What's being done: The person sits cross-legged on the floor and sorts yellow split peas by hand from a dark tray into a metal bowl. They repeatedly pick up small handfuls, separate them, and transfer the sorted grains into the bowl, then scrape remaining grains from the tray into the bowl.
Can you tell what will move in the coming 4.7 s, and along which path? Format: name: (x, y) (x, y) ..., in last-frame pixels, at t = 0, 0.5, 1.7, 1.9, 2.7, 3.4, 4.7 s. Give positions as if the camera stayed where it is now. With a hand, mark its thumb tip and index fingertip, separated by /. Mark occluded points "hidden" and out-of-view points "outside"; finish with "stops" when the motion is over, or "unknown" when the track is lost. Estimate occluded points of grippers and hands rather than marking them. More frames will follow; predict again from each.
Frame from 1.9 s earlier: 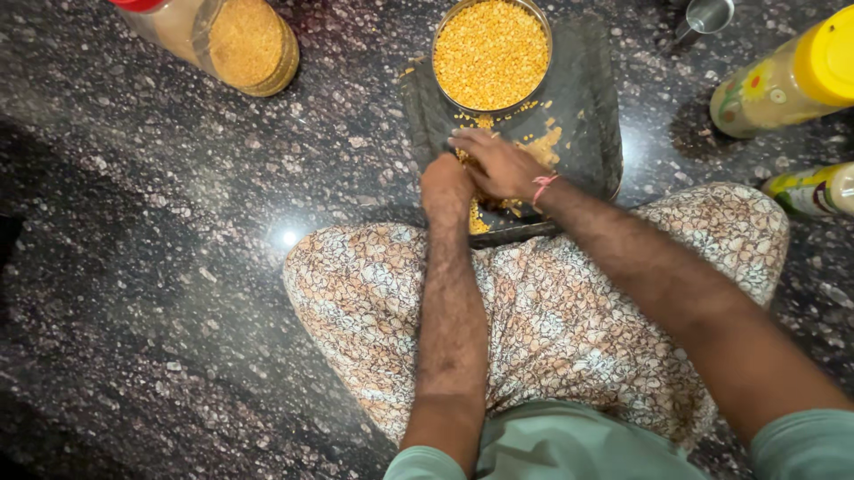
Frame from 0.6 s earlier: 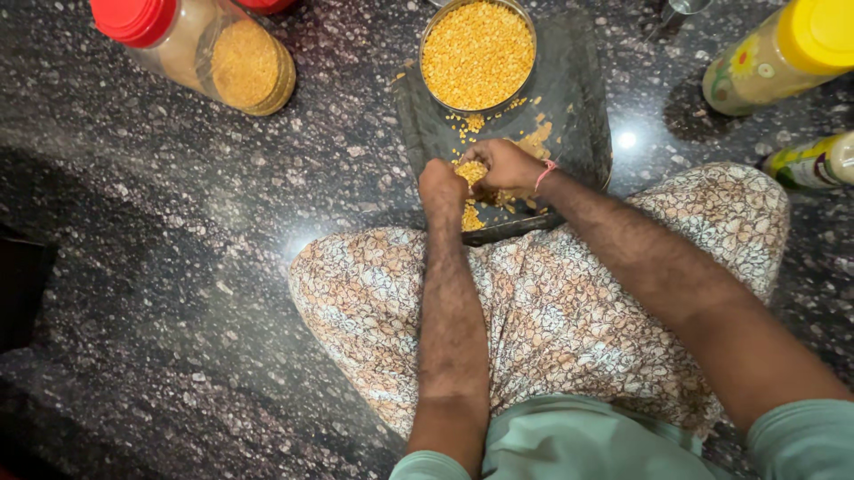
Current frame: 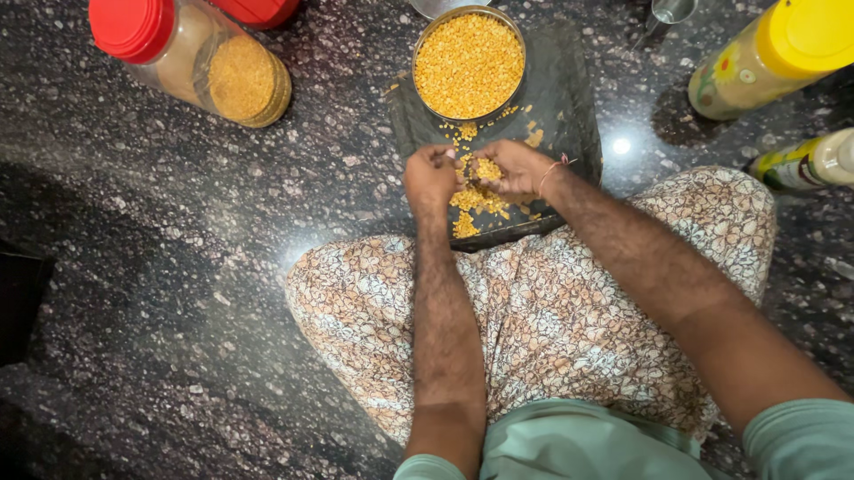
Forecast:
small pile of yellow split peas: (479, 195) (479, 200) (474, 193) (467, 187) (469, 187) (465, 196) (463, 203)
left hand: (450, 163)/(450, 152) (443, 156)/(440, 154) (453, 174)/(450, 167) (454, 171)/(450, 169) (449, 201)/(442, 200) (453, 194)/(446, 191) (446, 145)/(437, 153)
right hand: (478, 154)/(473, 165) (488, 116)/(488, 127) (487, 227)/(492, 172) (469, 197)/(469, 163) (490, 212)/(474, 151) (468, 209)/(456, 180) (480, 112)/(479, 124)

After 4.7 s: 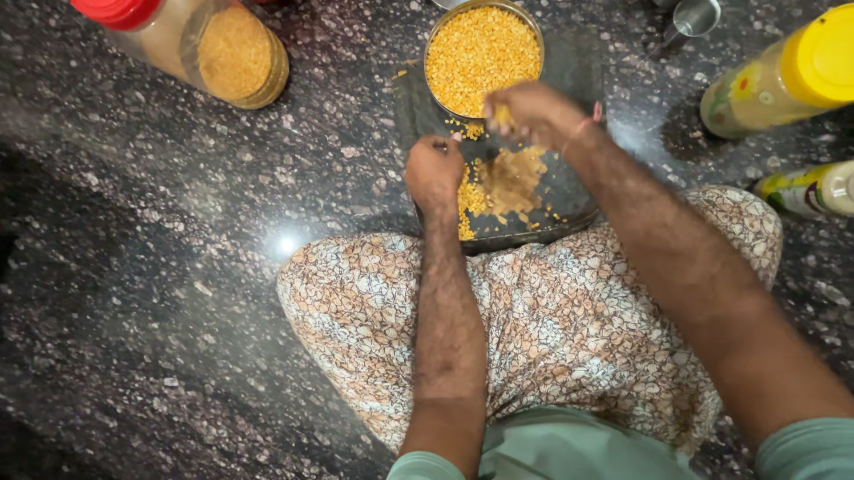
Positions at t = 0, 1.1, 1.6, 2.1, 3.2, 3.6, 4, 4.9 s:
round steel bowl of split peas: (483, 60) (483, 60) (483, 60) (483, 60) (483, 60) (505, 53) (497, 62) (503, 68)
small pile of yellow split peas: (471, 200) (470, 217) (475, 211) (472, 205) (483, 205) stops
left hand: (457, 139)/(447, 147) (452, 168)/(447, 166) (461, 187)/(455, 185) (463, 185)/(457, 180) (462, 128)/(447, 120) (443, 86)/(429, 63) (443, 82)/(447, 74) (454, 90)/(453, 75)
right hand: (493, 107)/(490, 119) (482, 202)/(466, 183) (473, 218)/(466, 176) (474, 193)/(464, 179) (509, 29)/(506, 20) (467, 79)/(484, 31) (485, 51)/(507, 13) (519, 85)/(493, 60)

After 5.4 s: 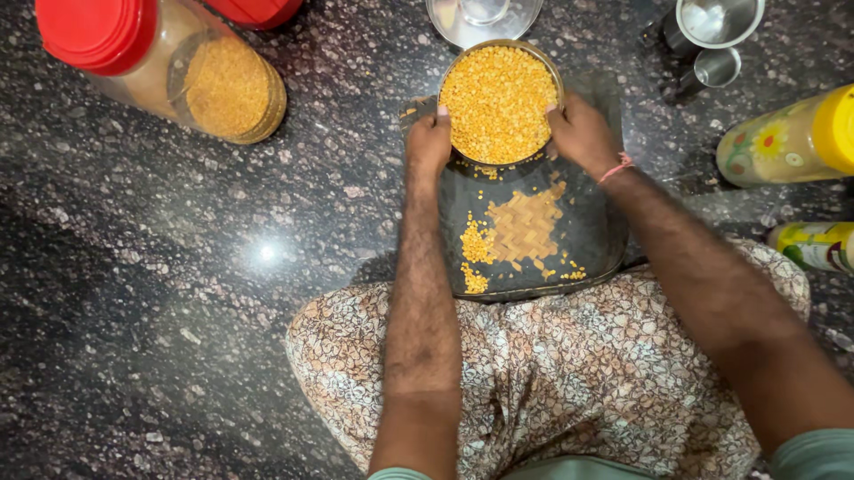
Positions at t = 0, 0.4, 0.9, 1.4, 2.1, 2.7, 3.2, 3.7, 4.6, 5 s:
round steel bowl of split peas: (500, 104) (492, 104) (519, 106) (542, 118) (538, 122) (544, 120) (552, 121) (544, 119) (553, 126) (552, 128)
left hand: (445, 109)/(441, 116) (439, 90)/(446, 102) (459, 110)/(471, 100) (479, 121)/(487, 115) (469, 119)/(482, 114) (472, 122)/(487, 97) (482, 123)/(495, 107) (473, 118)/(488, 101) (484, 120)/(498, 105) (484, 121)/(501, 107)
right hand: (554, 106)/(554, 104) (548, 110)/(539, 91) (587, 102)/(588, 69) (510, 131)/(529, 82) (559, 122)/(531, 115) (519, 153)/(515, 104) (510, 151)/(507, 107) (558, 153)/(559, 145) (545, 140)/(540, 125) (573, 113)/(570, 94)

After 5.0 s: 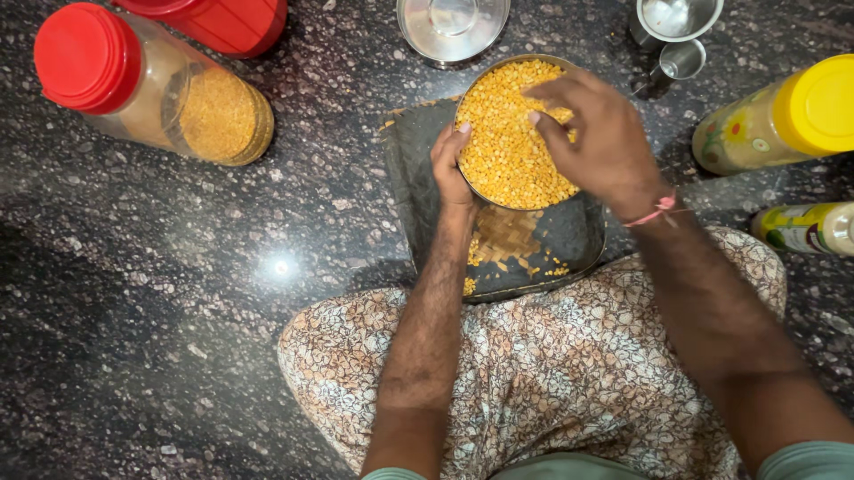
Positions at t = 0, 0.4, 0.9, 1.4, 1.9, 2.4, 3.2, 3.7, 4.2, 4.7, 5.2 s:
round steel bowl of split peas: (528, 132) (528, 134) (537, 142) (534, 135) (538, 140) (504, 110) (542, 138) (543, 139) (546, 138) (537, 134) (503, 111)
left hand: (459, 131)/(476, 116) (459, 130)/(475, 113) (468, 133)/(483, 122) (464, 130)/(480, 116) (468, 132)/(483, 122) (428, 129)/(450, 107) (472, 128)/(488, 119) (473, 127)/(491, 120) (474, 127)/(490, 120) (466, 124)/(483, 118) (425, 129)/(441, 101)
right hand: (535, 120)/(531, 101) (522, 141)/(511, 120) (492, 151)/(502, 105) (544, 148)/(538, 133) (513, 164)/(505, 140) (601, 70)/(607, 54) (559, 104)/(568, 77) (534, 142)/(529, 131) (504, 167)/(505, 123) (564, 116)/(546, 95) (633, 57)/(642, 50)

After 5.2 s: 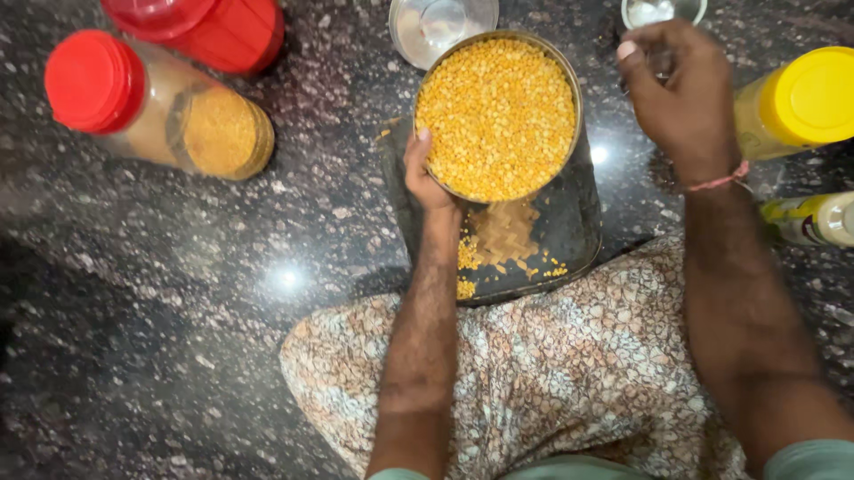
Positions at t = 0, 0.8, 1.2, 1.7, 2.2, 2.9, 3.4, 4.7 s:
round steel bowl of split peas: (498, 117) (317, 126) (350, 149) (454, 163) (473, 170) hidden hidden (456, 232)
dark winnowing tray: (492, 196) (492, 167) (581, 65) (688, 52) (637, 42) (631, 134) (634, 205) (311, 122)
small pile of yellow split peas: (470, 255) (465, 241) (499, 146) (545, 117) (504, 115) (598, 298) (623, 377) (443, 117)
left hand: (420, 137)/(436, 108) (272, 183)/(278, 144) (308, 196)/(316, 162) (408, 187)/(419, 173) (420, 169)/(422, 182) (384, 229)/(441, 196) outside/(462, 377) (239, 226)/(231, 167)
right hand: (623, 63)/(632, 55) (581, 132)/(593, 143) (718, 56)/(737, 48) outside/(830, 60) (787, 71)/(752, 70) (791, 165)/(774, 180) (747, 170)/(735, 184) (575, 188)/(572, 179)

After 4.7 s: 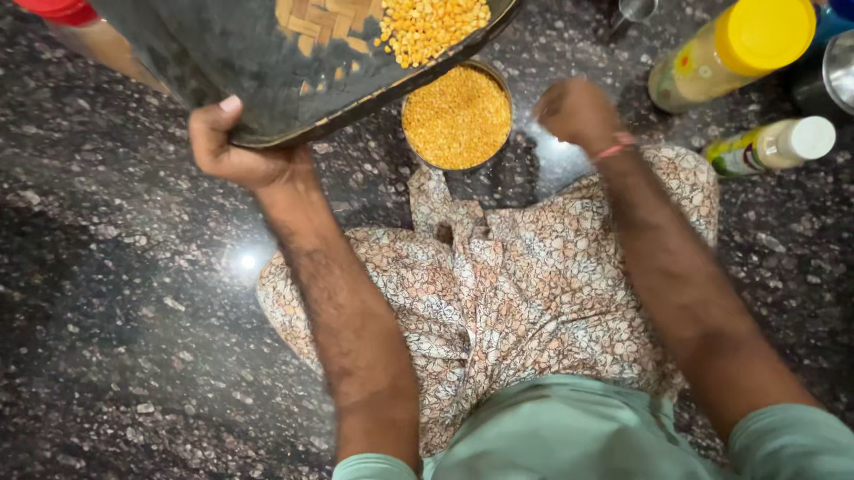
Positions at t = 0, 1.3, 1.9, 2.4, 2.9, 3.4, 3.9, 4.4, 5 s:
dark winnowing tray: (294, 20) (362, 14) outside (408, 14) (420, 28) (420, 39) (375, 74) (317, 313) (329, 312)
small pile of yellow split peas: (430, 27) (447, 59) (438, 73) (460, 96) (466, 90) (462, 115) (427, 174) (373, 402) (362, 415)
left hand: (227, 104)/(216, 45) (292, 122)/(275, 80) (313, 115)/(295, 67) (321, 116)/(319, 64) (326, 122)/(321, 85) (322, 123)/(319, 99) (263, 180)/(271, 155) (189, 437)/(208, 389) (142, 464)/(200, 378)
right hand: (547, 118)/(544, 110) (517, 134)/(529, 129) (478, 26)/(475, 9) (461, 76)/(449, 85) (462, 126)/(455, 51) (460, 95)/(457, 83) (467, 34)/(452, 54) (446, 59)/(459, 72) (426, 177)/(448, 202)

